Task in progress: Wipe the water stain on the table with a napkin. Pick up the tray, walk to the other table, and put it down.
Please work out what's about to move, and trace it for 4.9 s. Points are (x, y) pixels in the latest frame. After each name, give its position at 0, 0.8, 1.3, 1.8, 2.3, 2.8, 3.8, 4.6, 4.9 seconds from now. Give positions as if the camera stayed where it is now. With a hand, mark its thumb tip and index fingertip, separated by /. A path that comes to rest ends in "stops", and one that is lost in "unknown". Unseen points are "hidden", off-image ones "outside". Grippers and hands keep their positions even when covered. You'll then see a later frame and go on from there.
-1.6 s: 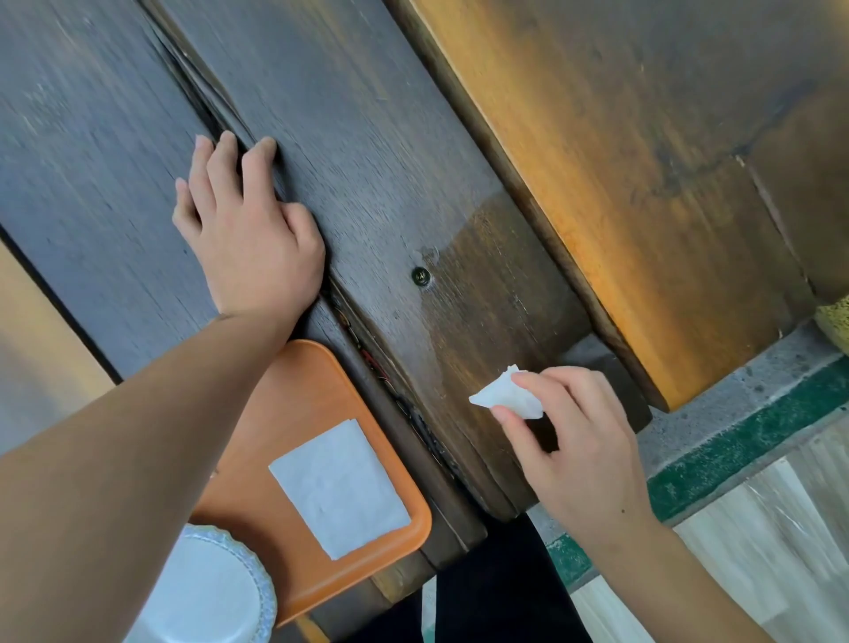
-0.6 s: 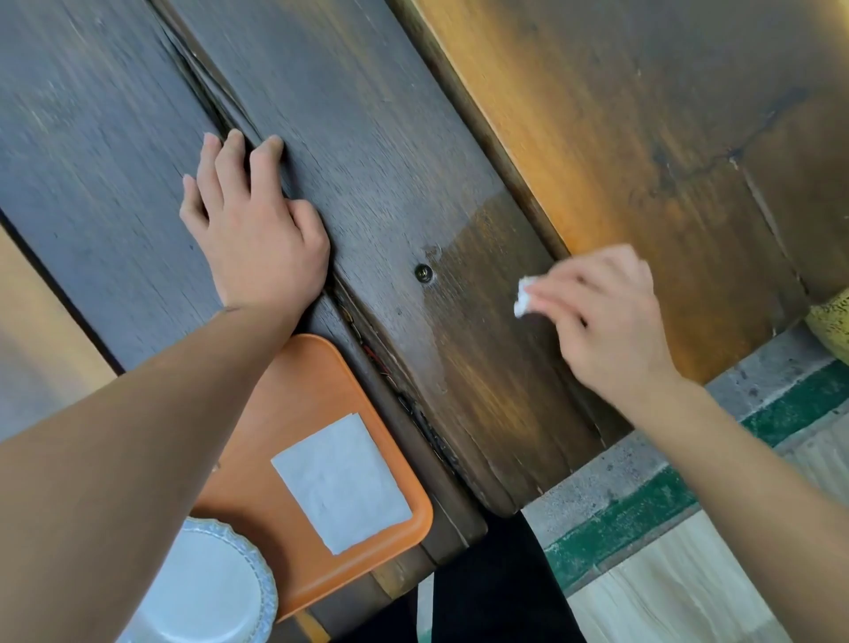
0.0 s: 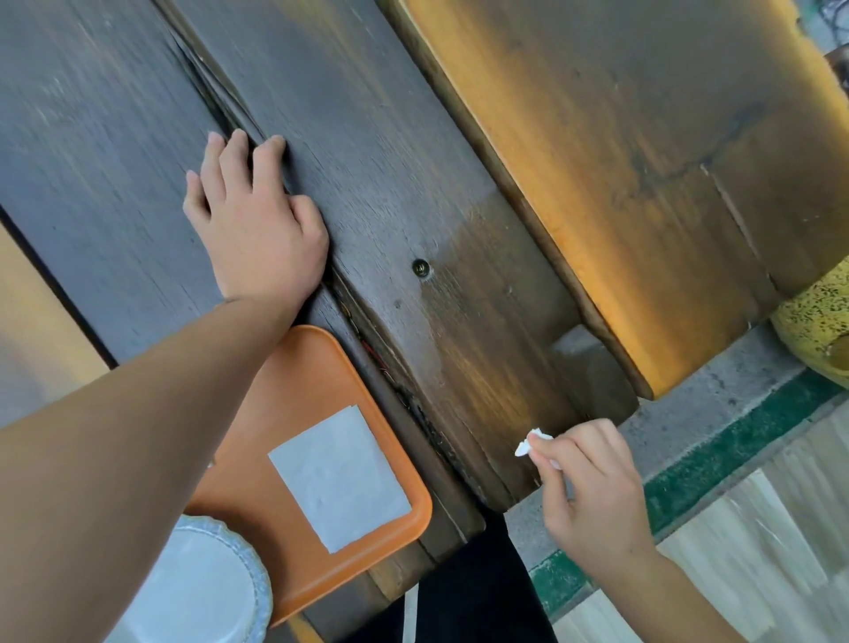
crumpled white napkin: (533, 443) (248, 402) (257, 401) (266, 400) (266, 400) (266, 400) (200, 392) hidden hidden
orange tray with dishes: (272, 475) (272, 475) (272, 475) (272, 475) (272, 475) (272, 479) (206, 551) hidden hidden
left hand: (286, 202)/(268, 147) (172, 204)/(159, 153) (178, 208)/(163, 156) outside outside (57, 599)/(70, 588) outside unknown
right hand: (543, 448)/(528, 442) (261, 387)/(263, 395) (265, 395)/(259, 396) (337, 413)/(331, 382) (354, 397)/(358, 367) (369, 405)/(377, 408) (328, 439)/(335, 426) unknown

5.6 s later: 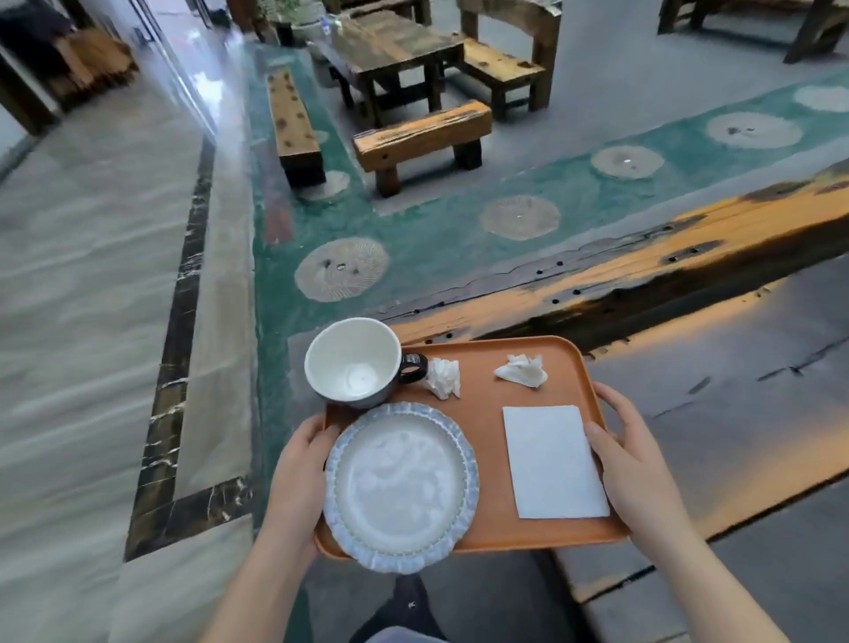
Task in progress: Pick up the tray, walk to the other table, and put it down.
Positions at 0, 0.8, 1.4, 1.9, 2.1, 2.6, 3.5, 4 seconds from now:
crumpled white napkin: (523, 371) (264, 326) (255, 262) (250, 188) (245, 169) (230, 138) (279, 85) (293, 71)
orange tray with dishes: (467, 447) (241, 395) (236, 313) (233, 225) (228, 203) (211, 167) (265, 106) (277, 88)
left hand: (342, 421)/(355, 418) (129, 414)/(141, 405) (152, 321)/(158, 315) (168, 228)/(175, 225) (170, 206)/(176, 202) (164, 163)/(168, 165) (230, 103)/(233, 104) (249, 88)/(250, 85)
right hand: (580, 409)/(590, 382) (317, 340)/(324, 317) (297, 273)/(297, 259) (283, 198)/(282, 187) (275, 180)/(273, 169) (251, 149)/(249, 139) (296, 93)/(295, 86) (305, 77)/(304, 69)

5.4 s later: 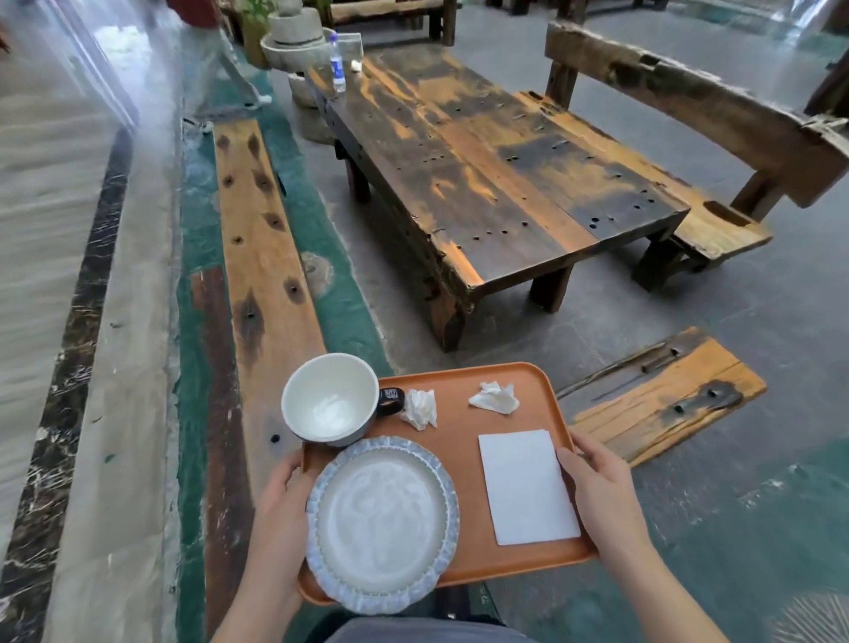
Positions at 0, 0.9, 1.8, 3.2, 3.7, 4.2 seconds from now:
crumpled white napkin: (495, 398) (400, 193) (390, 118) (443, 91) (443, 96) (424, 91)
orange tray with dishes: (442, 480) (368, 229) (368, 139) (407, 86) (410, 87) (396, 79)
left hand: (331, 452)/(327, 439) (303, 211)/(300, 201) (319, 129)/(315, 132) (391, 64)/(394, 68) (397, 72)/(406, 70) (393, 63)/(399, 64)
right hand: (559, 442)/(551, 430) (441, 210)/(438, 209) (420, 131)/(413, 127) (441, 97)/(449, 97) (434, 95)/(442, 100) (410, 91)/(419, 97)

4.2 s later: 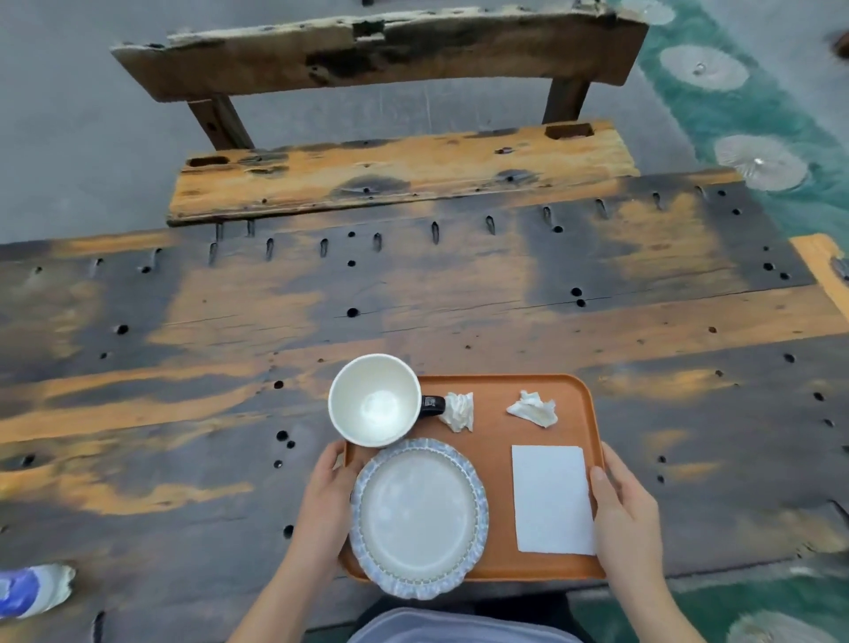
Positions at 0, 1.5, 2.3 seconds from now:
crumpled white napkin: (532, 410) (458, 366) (456, 357)
orange tray with dishes: (474, 477) (424, 405) (422, 396)
left hand: (365, 452)/(366, 433) (343, 404)/(341, 398) (344, 399)/(341, 390)
right hand: (599, 464)/(592, 440) (494, 395)/(492, 378) (495, 385)/(497, 372)

